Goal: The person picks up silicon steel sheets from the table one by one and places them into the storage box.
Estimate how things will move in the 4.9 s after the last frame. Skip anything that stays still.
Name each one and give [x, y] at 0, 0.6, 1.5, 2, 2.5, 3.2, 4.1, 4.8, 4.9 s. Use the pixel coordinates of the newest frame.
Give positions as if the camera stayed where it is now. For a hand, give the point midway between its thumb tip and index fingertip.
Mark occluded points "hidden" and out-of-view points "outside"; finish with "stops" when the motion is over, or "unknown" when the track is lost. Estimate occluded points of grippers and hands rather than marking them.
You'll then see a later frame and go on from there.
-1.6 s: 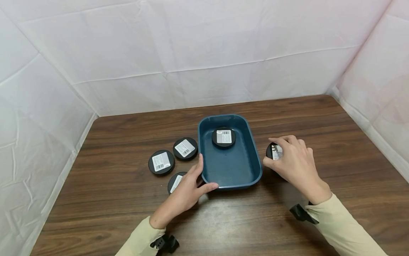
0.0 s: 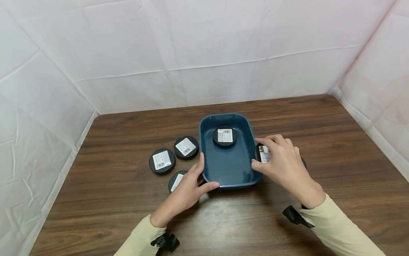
black round disc with white barcode label: [266, 154] [256, 156] [242, 158] [239, 160] [237, 158] [234, 157] [229, 159] stops
right hand: [255, 149] [245, 152] [233, 154] [230, 157] [229, 155] [226, 154] [222, 160] [220, 162] [219, 162]

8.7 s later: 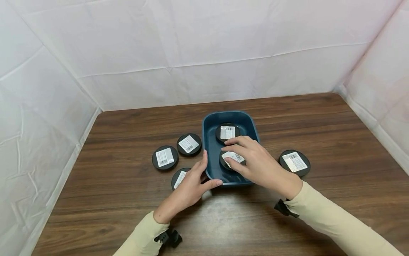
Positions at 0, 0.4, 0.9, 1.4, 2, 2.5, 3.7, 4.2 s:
right hand: [225, 154] [227, 155] [229, 153] [233, 154] [237, 158] [239, 159] [253, 158] [258, 159]

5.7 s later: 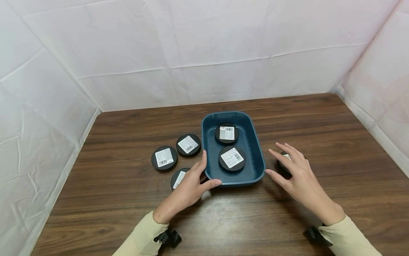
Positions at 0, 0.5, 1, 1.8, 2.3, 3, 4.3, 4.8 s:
right hand: [267, 161] [269, 161] [271, 163] [276, 163] [278, 161] stops

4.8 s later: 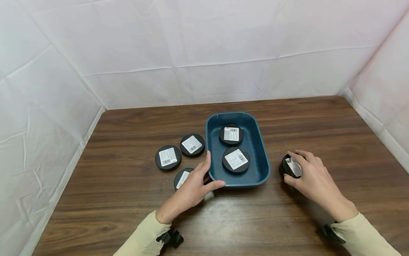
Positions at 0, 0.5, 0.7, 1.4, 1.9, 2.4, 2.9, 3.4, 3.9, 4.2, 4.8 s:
black round disc with white barcode label: [294, 166] [294, 167] [294, 167] [290, 168] [288, 169] [287, 169] [287, 168] [284, 167] [281, 165] [280, 164] [277, 162]
right hand: [285, 162] [285, 163] [285, 162] [281, 163] [280, 165] [278, 165] [278, 164] [276, 163] [272, 162] [271, 160] [268, 159]

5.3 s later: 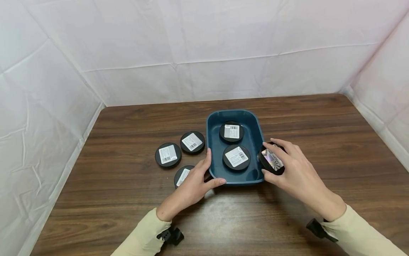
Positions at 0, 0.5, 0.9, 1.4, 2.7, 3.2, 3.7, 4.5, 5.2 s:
black round disc with white barcode label: [272, 159] [269, 158] [264, 159] [259, 159] [248, 158] [246, 158] [244, 159] [238, 157] [235, 154]
right hand: [263, 156] [259, 155] [256, 157] [251, 157] [241, 156] [240, 156] [238, 157] [233, 154] [229, 152]

